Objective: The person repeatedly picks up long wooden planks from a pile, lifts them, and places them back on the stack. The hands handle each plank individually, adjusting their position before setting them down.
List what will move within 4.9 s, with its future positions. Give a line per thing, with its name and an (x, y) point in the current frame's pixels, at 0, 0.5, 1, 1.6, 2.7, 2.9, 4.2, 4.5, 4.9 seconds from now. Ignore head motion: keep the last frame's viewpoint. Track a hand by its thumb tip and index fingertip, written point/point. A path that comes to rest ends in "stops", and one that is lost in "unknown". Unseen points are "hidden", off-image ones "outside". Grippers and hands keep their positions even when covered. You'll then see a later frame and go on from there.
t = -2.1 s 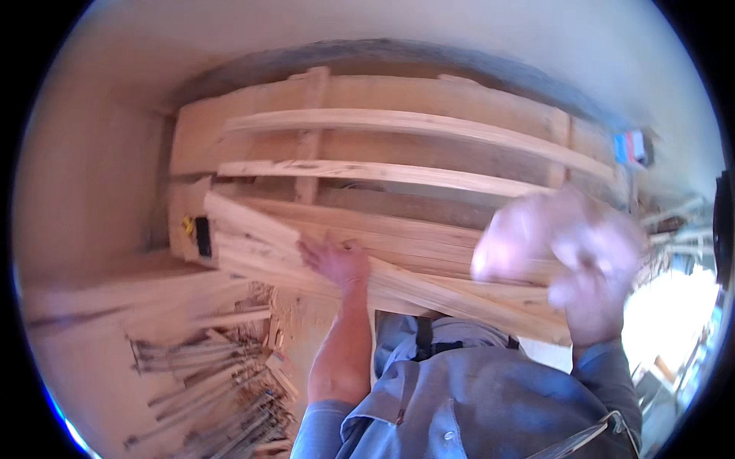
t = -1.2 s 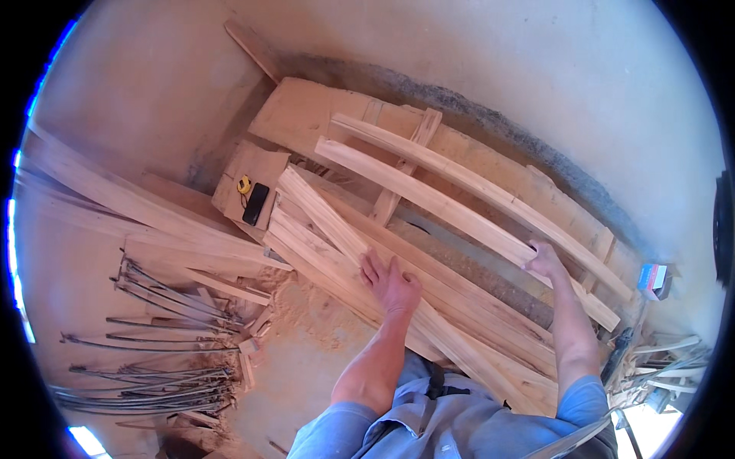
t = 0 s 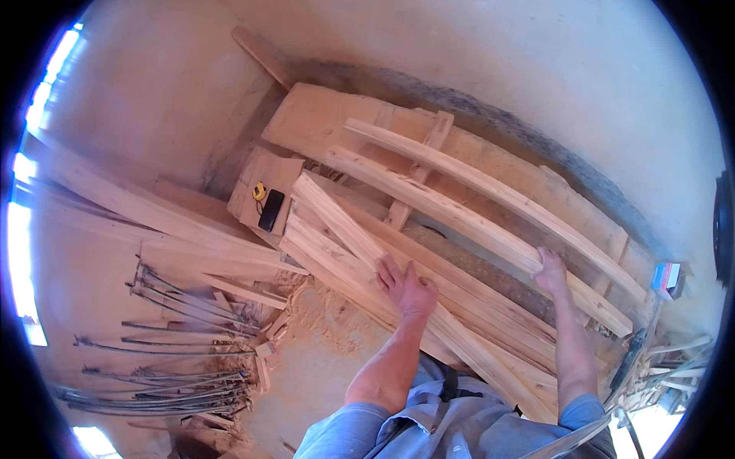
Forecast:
long wooden plank with knotty, chipped edge: (477, 227) (490, 238) (483, 243) (476, 241) (482, 248) (487, 251) (529, 275) stops
left hand: (420, 279)/(412, 264) (420, 280)/(410, 264) (418, 279)/(408, 264) (419, 280)/(410, 265) (418, 278)/(408, 263) (416, 279)/(406, 262) (404, 272)/(394, 256) (400, 270)/(389, 256) (393, 264)/(383, 253)
right hand: (538, 274)/(540, 251) (540, 273)/(539, 256) (531, 280)/(533, 264) (536, 276)/(534, 245) (527, 279)/(530, 254) (526, 281)/(529, 257) (519, 270)/(525, 253) stops

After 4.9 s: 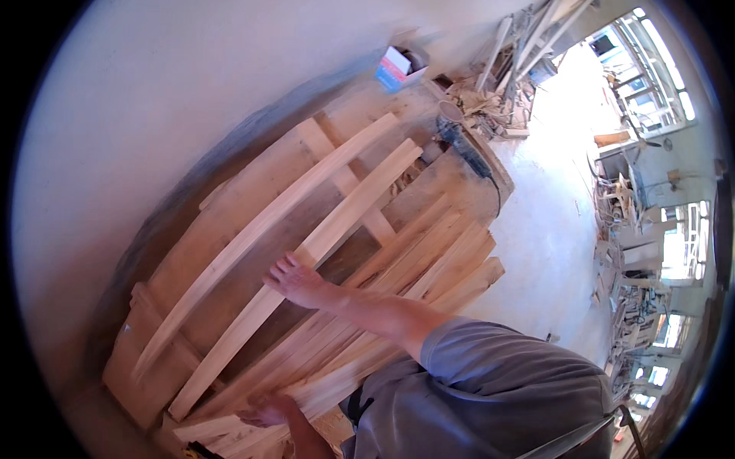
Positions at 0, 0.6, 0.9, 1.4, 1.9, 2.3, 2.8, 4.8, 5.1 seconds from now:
long wooden plank with knotty, chipped edge: (301, 259) (255, 314) (246, 324) (245, 322) (232, 316) (225, 313) (228, 310) (284, 250) (283, 251)
left hand: (255, 395)/(243, 399) (270, 388)/(257, 389) (267, 392)/(253, 392) (268, 389)/(254, 389) (265, 389)/(253, 390) (268, 388)/(254, 388) (267, 390)/(255, 390) (260, 395)/(248, 398) (262, 395)/(250, 398)
right hand: (282, 286)/(269, 275) (298, 278)/(276, 265) (294, 287)/(271, 271) (301, 275)/(277, 265) (291, 266)/(265, 257) (283, 257)/(269, 252) (281, 259)/(270, 252) (276, 279)/(271, 274) (276, 277)/(273, 273)

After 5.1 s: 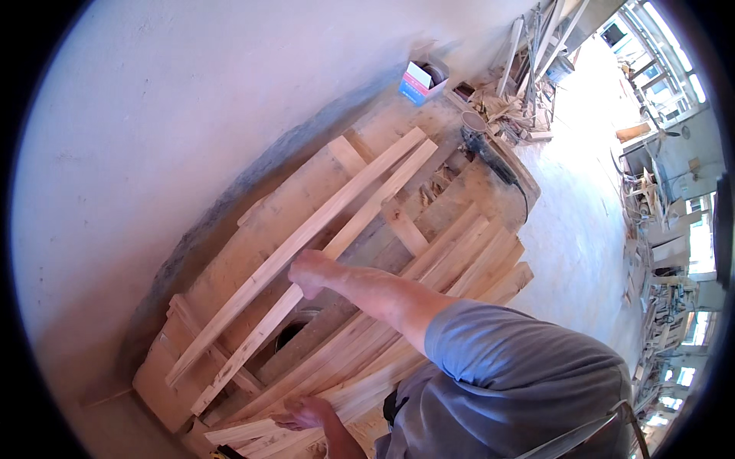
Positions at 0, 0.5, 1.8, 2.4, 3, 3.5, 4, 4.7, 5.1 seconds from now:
long wooden plank with knotty, chipped edge: (319, 263) (294, 296) (264, 322) (258, 336) stops
long smooth pale wooden plank: (289, 247) (289, 247) (289, 247) (289, 247) (267, 248) (264, 248) (277, 250) (275, 257) (260, 253)
right hand: (313, 287)/(310, 283) (317, 281)/(309, 277) (326, 275)/(310, 262) (299, 283)/(285, 274) (280, 263)/(267, 247) (266, 260)/(266, 242) (265, 264)/(269, 246) (259, 263)/(264, 246) (260, 260)/(270, 242)

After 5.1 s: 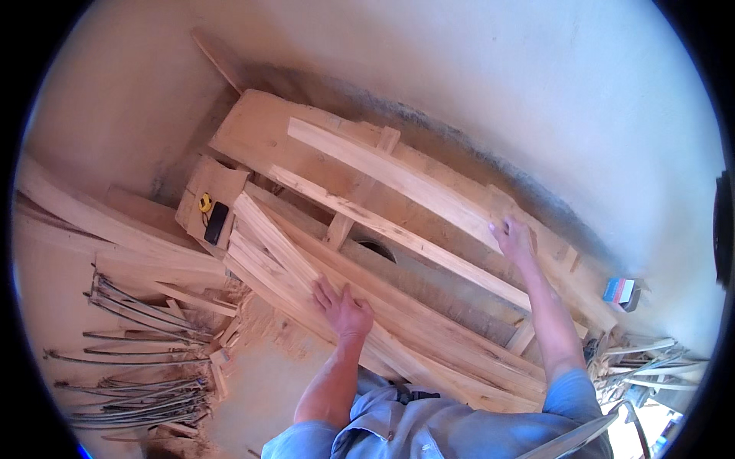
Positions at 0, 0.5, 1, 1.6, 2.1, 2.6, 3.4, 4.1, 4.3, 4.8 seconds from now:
long smooth pale wooden plank: (442, 202) (426, 264) (368, 327) (303, 389) outside outside (221, 443) (249, 451) outside outside
left hand: (357, 301)/(347, 288) (361, 299)/(351, 284) (319, 316)/(338, 308) (273, 412)/(283, 390) outside (201, 417)/(200, 410) (166, 389)/(171, 382) (165, 409)/(169, 396) (166, 420)/(170, 405) (172, 390)/(186, 378)
right hand: (493, 229)/(506, 233) (507, 358)/(509, 360) (425, 425)/(412, 422) (360, 448)/(346, 446) outside outside outside outside outside outside

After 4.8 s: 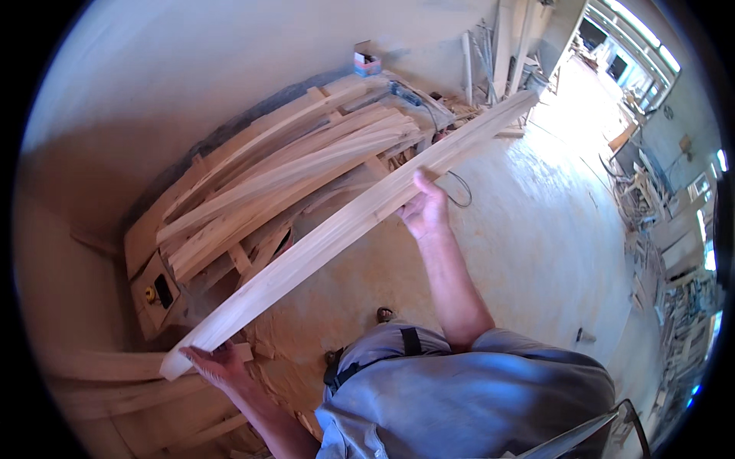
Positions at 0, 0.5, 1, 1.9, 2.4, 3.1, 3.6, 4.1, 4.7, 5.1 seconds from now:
long smooth pale wooden plank: (367, 210) (382, 192) (368, 190) (312, 187) (299, 155) (253, 147) (241, 157) (248, 170) (263, 167) (275, 158)
left hand: (181, 351)/(190, 338) (200, 340)/(207, 330) (207, 340)/(211, 332) (187, 309)/(190, 282) (160, 255)/(166, 228) (176, 204)/(181, 194) (184, 206)/(190, 195) (193, 210)/(200, 202) (198, 207)/(204, 208) (212, 201)/(216, 207)
right hand: (419, 172)/(406, 166) (386, 186)/(376, 188) (382, 191)/(359, 179) (370, 144)/(350, 139) (338, 136)/(325, 127) (310, 117)/(303, 117) (304, 113)/(299, 112) (310, 124)/(307, 127) (302, 140)/(307, 144) (290, 137)/(295, 143)

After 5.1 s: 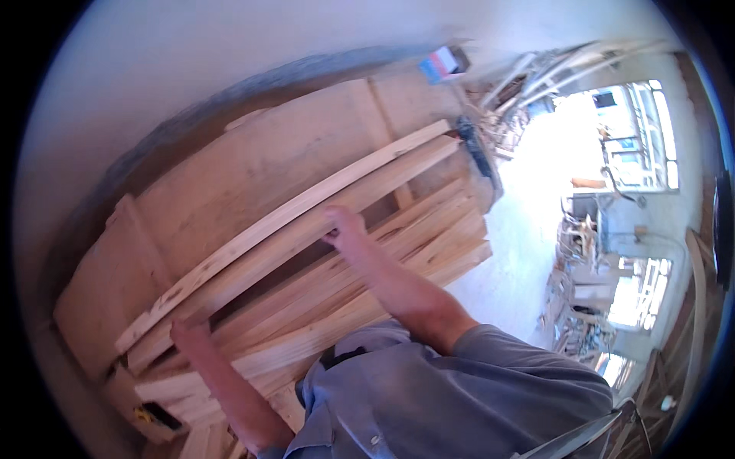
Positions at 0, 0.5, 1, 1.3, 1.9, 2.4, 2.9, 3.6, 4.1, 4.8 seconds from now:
long wooden plank with knotty, chipped edge: (287, 213) (287, 213) (291, 205) (288, 204) (318, 212) (292, 295) (214, 368) (230, 259) (229, 226) (219, 242)
long smooth pale wooden plank: (293, 238) (298, 223) (302, 221) (300, 222) (331, 241) (314, 315) (239, 399) (237, 272) (236, 236) (227, 254)
left hand: (187, 306)/(189, 301) (177, 282)/(175, 279) (176, 281)/(182, 275) (160, 307)/(159, 298) (150, 425)/(114, 392) (179, 450)/(148, 421) (193, 435)/(156, 403) (149, 314)/(149, 294) (171, 249)/(179, 289) (241, 353)/(217, 384)
right hand: (327, 208)/(328, 209) (333, 188)/(336, 194) (333, 181)/(357, 200) (350, 185)/(347, 183) (423, 219)/(398, 160) (430, 225)/(405, 185) (437, 230)/(407, 173) (377, 178)/(364, 174) (342, 164)/(350, 170) (390, 303)/(381, 281)

